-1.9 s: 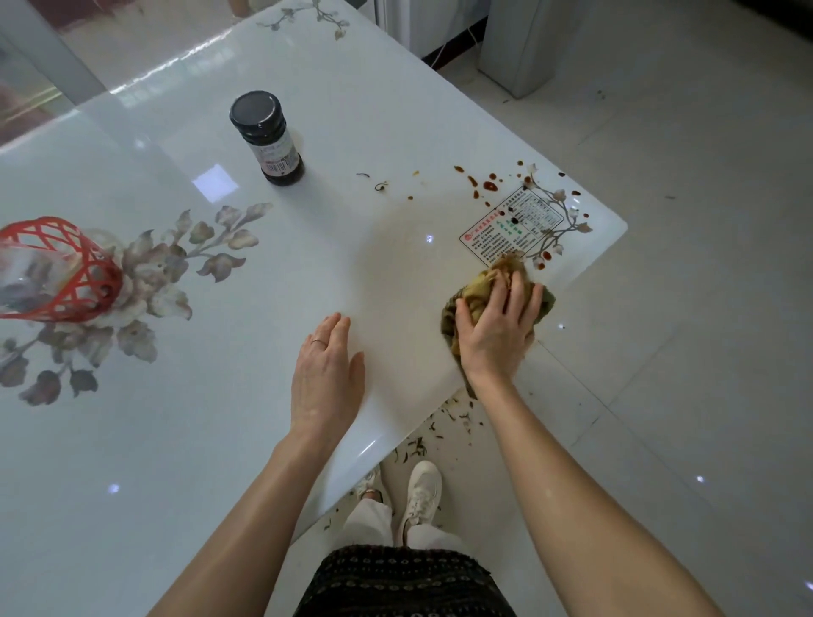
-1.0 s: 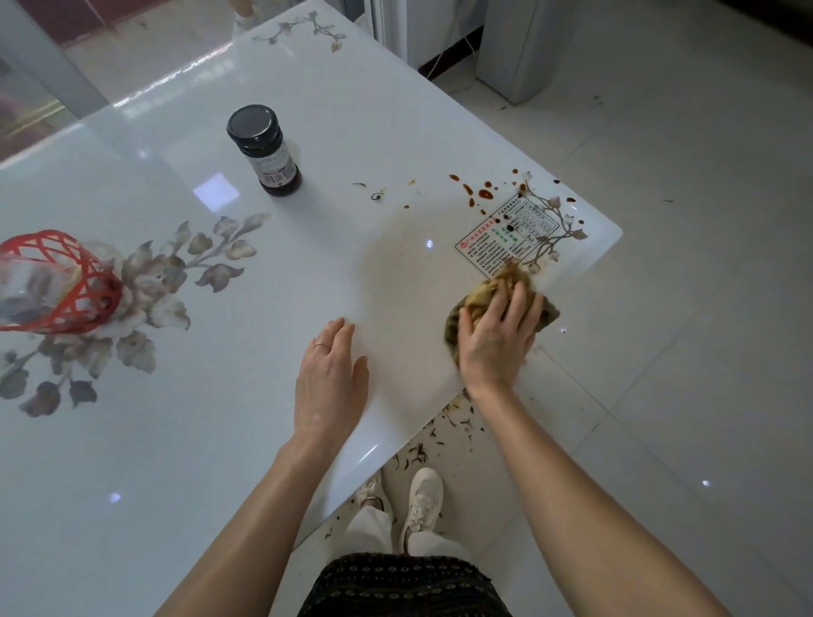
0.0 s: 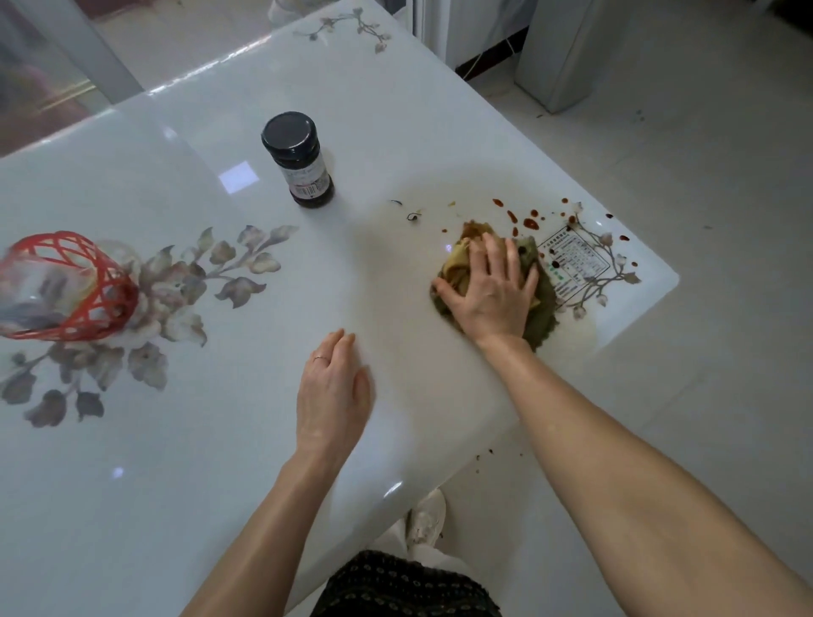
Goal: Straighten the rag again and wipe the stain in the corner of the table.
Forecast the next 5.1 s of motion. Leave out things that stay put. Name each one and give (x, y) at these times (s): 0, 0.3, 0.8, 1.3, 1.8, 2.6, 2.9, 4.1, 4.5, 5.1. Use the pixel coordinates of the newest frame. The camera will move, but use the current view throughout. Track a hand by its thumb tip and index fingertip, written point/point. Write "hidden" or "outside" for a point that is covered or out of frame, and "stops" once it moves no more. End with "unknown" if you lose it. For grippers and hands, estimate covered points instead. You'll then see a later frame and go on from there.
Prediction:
olive-yellow rag: (493, 285) (430, 310) (421, 278) (413, 251) (373, 226) (396, 184) (393, 163) (499, 262) (481, 286) (384, 309)
left hand: (354, 377)/(346, 340) (341, 355)/(331, 319) (338, 323)/(328, 285) (356, 308)/(350, 274) (338, 279)/(336, 252) (347, 248)/(347, 215) (356, 253)/(355, 223) (410, 280)/(414, 248) (401, 285)/(406, 250) (331, 304)/(336, 272)
right hand: (435, 280)/(471, 245) (372, 304)/(410, 271) (427, 290)/(405, 240) (395, 249)/(405, 216) (343, 236)/(343, 209) (381, 200)/(366, 170) (365, 168)/(365, 143) (464, 274)/(472, 242) (443, 303)/(450, 265) (343, 349)/(332, 298)

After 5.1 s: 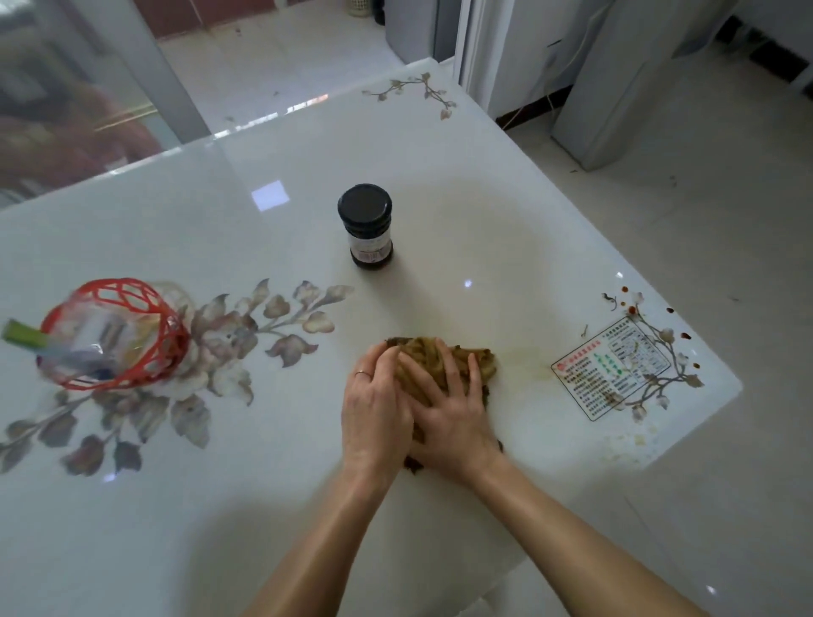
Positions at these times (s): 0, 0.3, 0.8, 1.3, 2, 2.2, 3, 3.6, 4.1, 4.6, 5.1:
olive-yellow rag: (437, 388) (421, 405) (488, 441) (551, 430) (552, 395) (502, 353) (621, 310) (656, 351) (662, 366) (674, 392) (656, 407)
left hand: (389, 383)/(395, 348) (364, 392)/(367, 357) (379, 411)/(388, 371) (455, 423)/(471, 385) (454, 397)/(468, 362) (465, 381)/(477, 348) (525, 349)/(545, 318) (549, 354)/(565, 329) (573, 373)/(593, 350) (583, 396)/(600, 372) (580, 413)/(595, 385)
right hand: (390, 425)/(385, 371) (370, 446)/(365, 391) (465, 477)/(449, 422) (507, 452)/(509, 402) (501, 404)/(513, 360) (457, 376)/(454, 339) (574, 299)/(607, 270) (613, 328)/(652, 310) (616, 339)/(662, 323) (633, 368)/(684, 353) (618, 387)/(663, 373)

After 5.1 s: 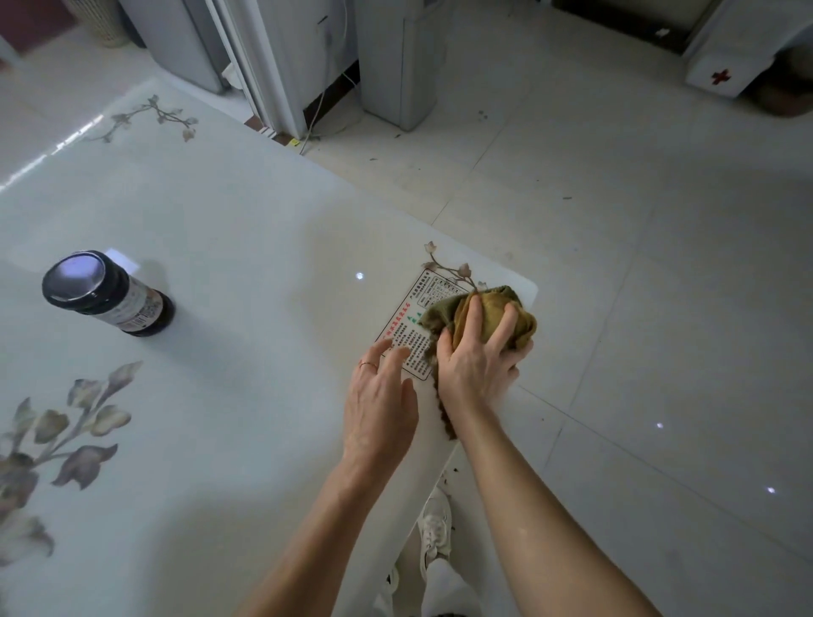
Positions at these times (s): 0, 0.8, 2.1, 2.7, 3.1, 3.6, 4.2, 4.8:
olive-yellow rag: (479, 338) (451, 387) (386, 509) outside outside outside outside outside
left hand: (400, 383)/(406, 349) (352, 450)/(359, 412) outside/(253, 580) outside outside outside outside outside
right hand: (443, 336)/(474, 306) (415, 385)/(446, 349) (352, 510)/(378, 461) outside outside outside outside outside

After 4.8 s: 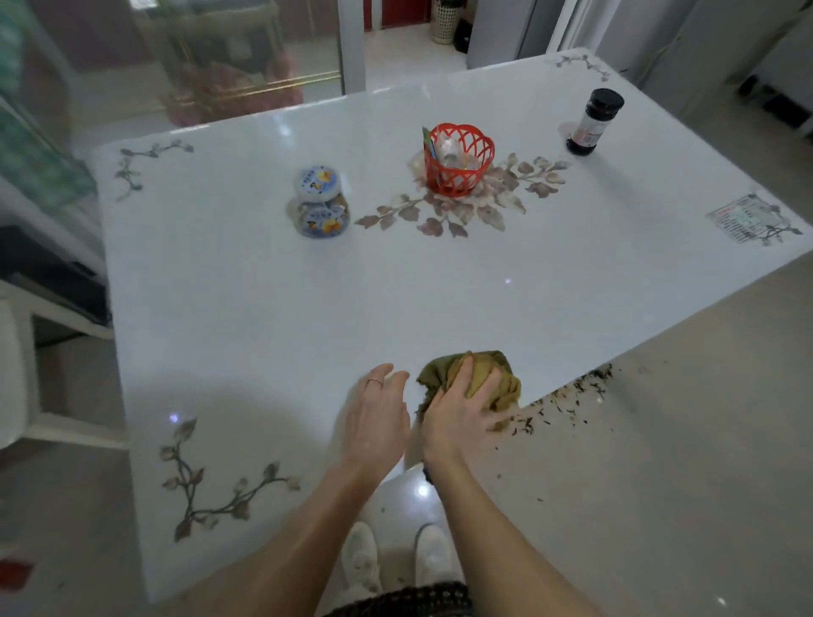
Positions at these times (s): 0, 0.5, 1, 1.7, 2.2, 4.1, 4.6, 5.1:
olive-yellow rag: (469, 392) (447, 409) (346, 457) (373, 459) (297, 475) (237, 511) hidden hidden
left hand: (396, 399)/(403, 367) (350, 445)/(353, 409) (265, 473)/(279, 438) (228, 496)/(247, 458) (222, 485)/(240, 450) (262, 508)/(276, 464) unknown
right hand: (442, 391)/(474, 358) (417, 409)/(444, 378) (291, 488)/(336, 439) (352, 465)/(371, 426) (237, 521)/(281, 470) (234, 529)/(230, 446) unknown

